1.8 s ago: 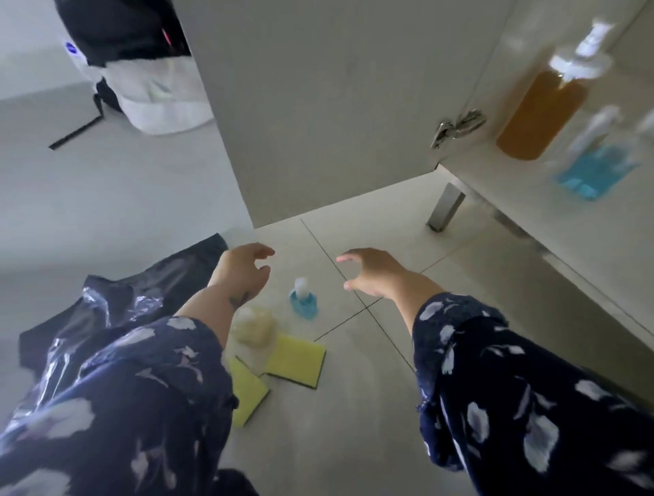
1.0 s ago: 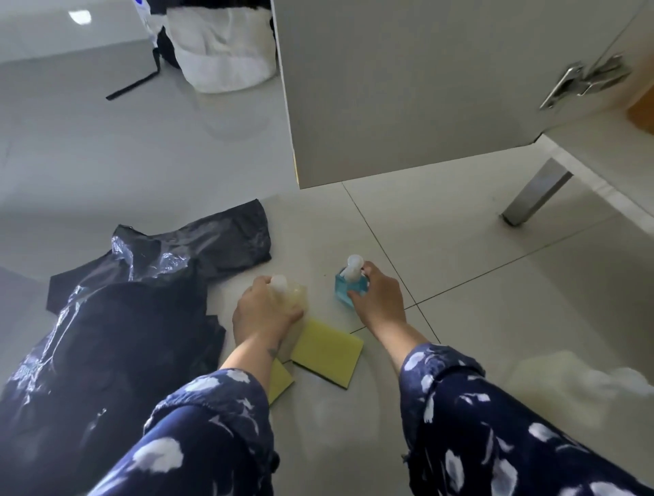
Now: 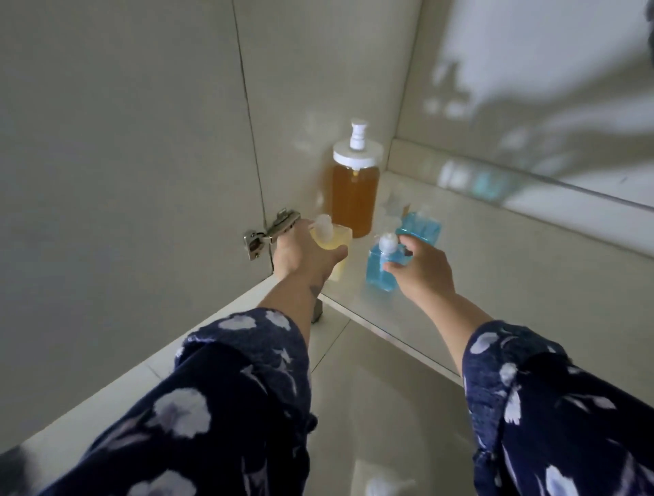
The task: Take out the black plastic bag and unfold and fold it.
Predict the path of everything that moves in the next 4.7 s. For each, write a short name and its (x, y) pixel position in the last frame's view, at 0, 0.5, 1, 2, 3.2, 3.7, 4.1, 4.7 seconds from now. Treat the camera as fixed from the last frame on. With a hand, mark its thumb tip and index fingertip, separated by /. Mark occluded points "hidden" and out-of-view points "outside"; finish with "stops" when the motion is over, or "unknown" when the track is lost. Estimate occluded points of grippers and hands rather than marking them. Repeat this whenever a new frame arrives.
small yellow pump bottle: (331, 241) (337, 220) (329, 228) stops
small blue pump bottle: (384, 266) (365, 230) stops
yellow and green sponge: hidden hidden hidden outside (365, 290) (375, 271) (362, 279) (362, 279)
yellow and green sponge: hidden hidden hidden outside (407, 263) (405, 257) (379, 251) (385, 259)
left hand: (346, 242)/(312, 220) (348, 218)/(320, 204) (327, 256)/(297, 225) outside (367, 317)/(367, 263) (374, 296)/(367, 247) (367, 305)/(341, 259) (363, 299)/(344, 268)
right hand: (385, 259)/(392, 239) (367, 221)/(373, 215) (370, 254)/(375, 234) outside (401, 271)/(418, 252) (395, 250)/(420, 242) (365, 251)/(389, 237) (366, 320)/(396, 292)

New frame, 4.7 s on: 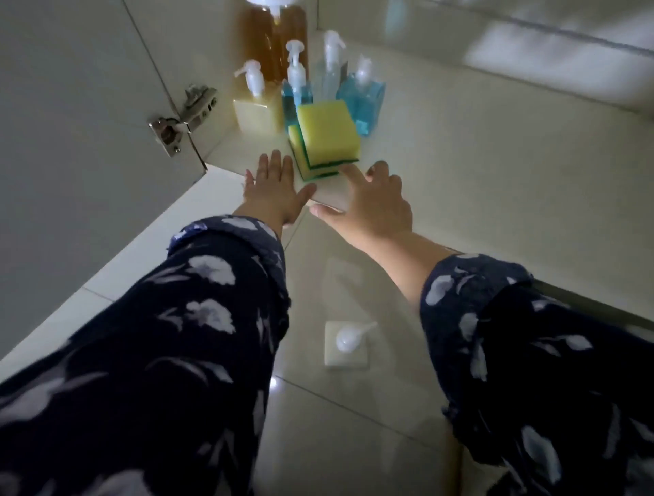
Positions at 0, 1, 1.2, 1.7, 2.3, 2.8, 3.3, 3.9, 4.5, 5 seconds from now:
white pump bottle: (346, 344) (346, 344) (345, 339) (391, 211) (387, 132) (380, 135) stops
small hoe with wooden handle: (452, 460) (452, 460) (452, 460) (452, 460) (452, 460) (452, 460) (474, 435) (496, 411) (488, 419) outside
metal hand trowel: hidden (527, 409) (527, 409) (527, 409) (527, 409) hidden hidden (527, 426) (517, 432) (603, 460)
left hand: (311, 184)/(284, 155) (325, 195)/(286, 160) (324, 193)/(286, 159) (326, 193)/(287, 160) (323, 190)/(287, 157) (321, 189)/(286, 156) (316, 215)/(294, 192) (481, 425)/(468, 389) (448, 441)/(463, 382) outside/(499, 430)
right hand: (314, 200)/(342, 167) (336, 370)/(339, 299) (338, 362)/(344, 303) (392, 198)/(426, 103) (383, 114)/(412, 29) (375, 120)/(423, 12) (420, 242)/(433, 201) (531, 487)/(522, 467) outside/(528, 461) outside

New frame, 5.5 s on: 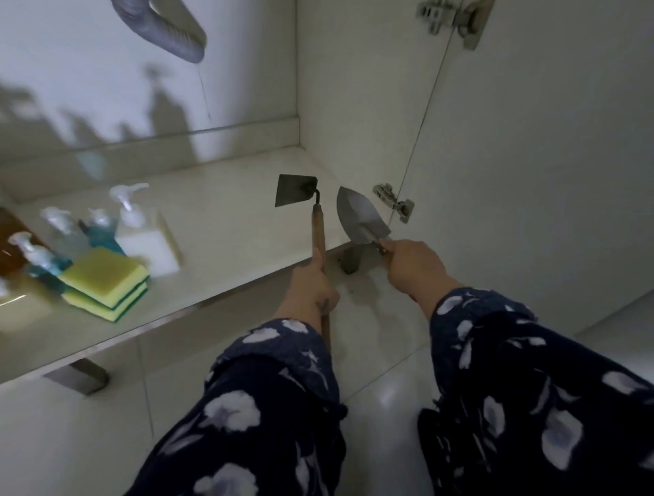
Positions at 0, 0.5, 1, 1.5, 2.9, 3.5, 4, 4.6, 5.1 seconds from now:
small hoe with wooden handle: (319, 251) (280, 190) (292, 176) (301, 170) hidden hidden hidden hidden hidden
metal hand trowel: (366, 223) (306, 182) (301, 168) (305, 163) hidden hidden hidden hidden hidden
left hand: (325, 295)/(312, 242) (289, 215)/(280, 199) (299, 194)/(292, 185) (312, 184)/(298, 181) (80, 376)/(73, 361) outside unknown
right hand: (394, 260)/(376, 236) (318, 196)/(319, 192) (315, 179)/(316, 179) (313, 177)/(310, 175) (117, 355)/(94, 349) outside outside outside outside

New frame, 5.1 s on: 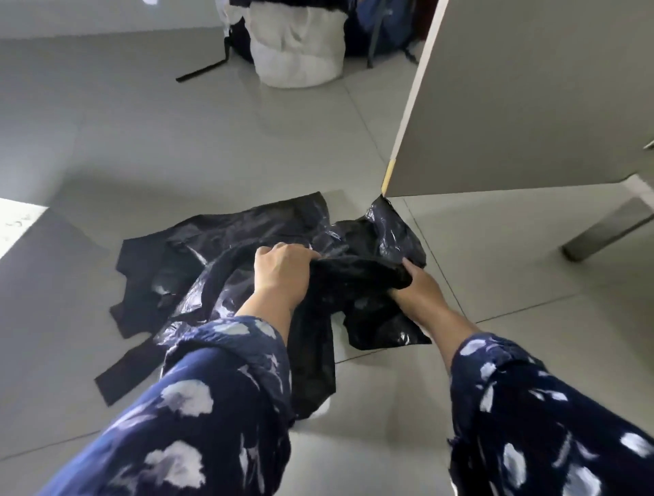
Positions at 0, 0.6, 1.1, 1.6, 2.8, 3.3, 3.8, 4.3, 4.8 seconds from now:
black plastic bag: (332, 291) (407, 314) (421, 333) (374, 338) (338, 377) stops
black plastic bag: (189, 261) (189, 261) (189, 261) (189, 261) (189, 261) (213, 247) (266, 220) (315, 242) (287, 309)
left hand: (305, 256)/(326, 250) (397, 300)/(409, 294) (409, 326)/(438, 298) (370, 396)/(374, 328) (260, 302)/(269, 302) (225, 262)/(238, 244) (209, 242)/(232, 225) (311, 137)/(300, 96) (262, 244)/(303, 213)
right hand: (389, 291)/(398, 258) (454, 347)/(483, 319) (441, 378)/(487, 373) (409, 345)/(402, 316) (339, 261)/(336, 258) (295, 231)/(317, 225) (306, 231)/(311, 201) (365, 245)/(339, 202) (352, 212)/(374, 248)

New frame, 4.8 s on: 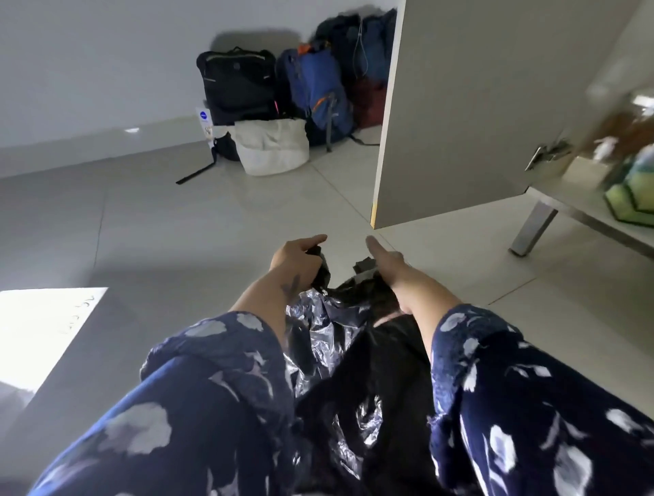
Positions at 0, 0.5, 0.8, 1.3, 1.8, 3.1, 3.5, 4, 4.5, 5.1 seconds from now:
black plastic bag: (373, 414) (373, 414) (373, 414) (373, 414) (373, 414) (373, 414) (373, 414) (373, 414) (329, 282) (338, 295)
black plastic bag: (327, 317) (300, 283) (333, 203) (368, 338) (375, 352) (381, 361) (375, 375) (389, 374) (416, 365) (423, 368)
left hand: (306, 266)/(328, 242) (256, 232)/(280, 216) (290, 230)/(258, 168) (328, 387)/(296, 344) (327, 373)/(307, 363) (321, 343)/(320, 308) (328, 356)/(297, 330) (345, 329)/(333, 313) (353, 315)/(338, 293) (352, 329)/(338, 315)
right hand: (361, 234)/(377, 263) (330, 243)/(327, 212) (379, 213)/(405, 154) (421, 391)/(451, 353) (431, 373)/(456, 363) (453, 355)/(453, 323) (454, 360)/(447, 338) (450, 345)/(435, 322) (466, 339)/(475, 311) (449, 359)/(453, 336)

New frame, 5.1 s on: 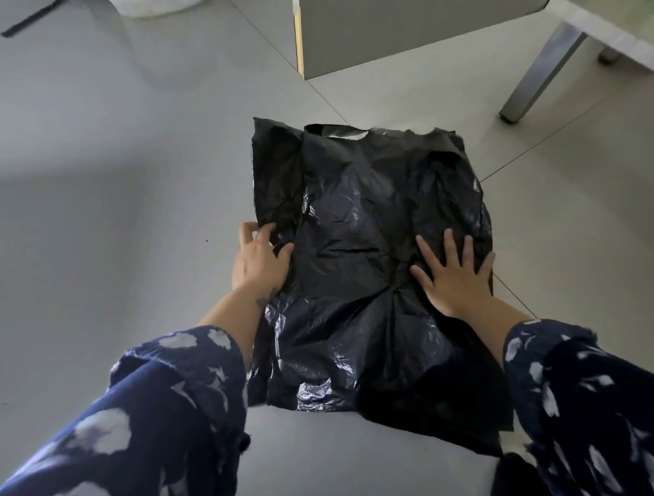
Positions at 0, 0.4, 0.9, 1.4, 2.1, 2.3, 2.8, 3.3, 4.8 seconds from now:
black plastic bag: (276, 194) (280, 202) (487, 203) (487, 203) (487, 203) (487, 203) (487, 203) (483, 203) (523, 299)
black plastic bag: (383, 276) (387, 272) (404, 268) (378, 273) (376, 287) (376, 287) (376, 287) (382, 297) (395, 270)
left hand: (290, 240)/(271, 222) (278, 256)/(278, 236) (306, 276)/(273, 220) (287, 278)/(280, 241) (346, 282)/(328, 238) (350, 304)/(335, 243) (317, 275)/(317, 238) (321, 273)/(322, 250) (266, 203)/(303, 199)
right hand: (415, 264)/(422, 234) (306, 256)/(318, 241) (320, 266)/(327, 269) (291, 273)/(281, 270) (386, 260)/(392, 230) (411, 274)/(418, 244) (453, 265)/(446, 233) (456, 284)/(445, 242) (517, 226)/(482, 199)

